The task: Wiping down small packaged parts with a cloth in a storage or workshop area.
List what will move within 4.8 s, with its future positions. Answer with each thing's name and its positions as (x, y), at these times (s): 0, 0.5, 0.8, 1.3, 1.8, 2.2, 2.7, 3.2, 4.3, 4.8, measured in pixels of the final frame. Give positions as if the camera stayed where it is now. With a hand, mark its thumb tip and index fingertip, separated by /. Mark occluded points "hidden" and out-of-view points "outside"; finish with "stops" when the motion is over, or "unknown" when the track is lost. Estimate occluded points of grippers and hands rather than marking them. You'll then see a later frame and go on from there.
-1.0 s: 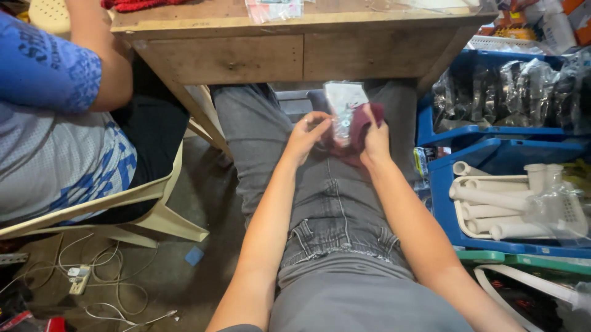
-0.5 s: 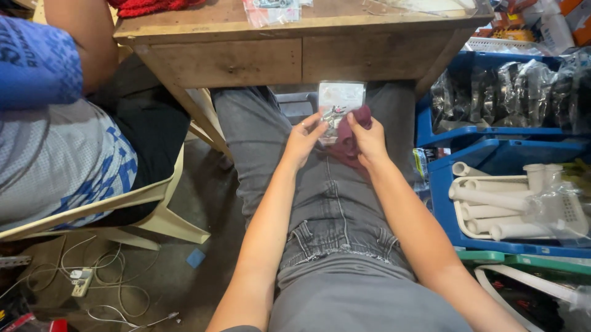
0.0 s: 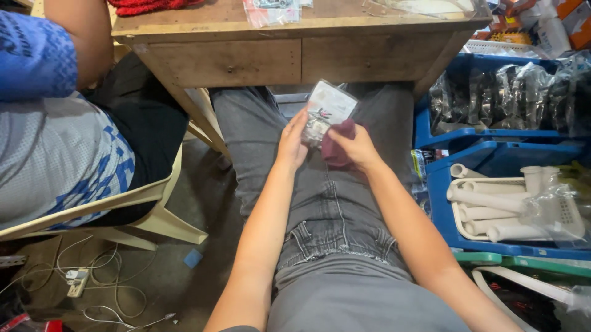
clear packet of metal parts with white card: (328, 112) (336, 112) (335, 114) (338, 117) (320, 110) (325, 118) (323, 123) (328, 121) (332, 121) (334, 109)
maroon cloth: (340, 145) (343, 140) (349, 137) (354, 135) (339, 141) (352, 136) (345, 139) (348, 137) (353, 142) (356, 141)
left hand: (307, 113)/(310, 107) (331, 128)/(324, 109) (330, 128)/(323, 111) (335, 132)/(328, 113) (302, 111)/(297, 103) (318, 115)/(308, 107) (321, 120)/(315, 110) (326, 119)/(320, 109) (329, 129)/(315, 108) (317, 116)/(311, 105)
right hand: (326, 131)/(331, 129) (335, 119)/(338, 125) (341, 117)/(348, 115) (356, 108)/(352, 112) (341, 119)/(345, 118) (357, 114)/(355, 109) (330, 127)/(340, 119) (354, 112)/(348, 122) (341, 128)/(347, 121) (360, 121)/(357, 120)

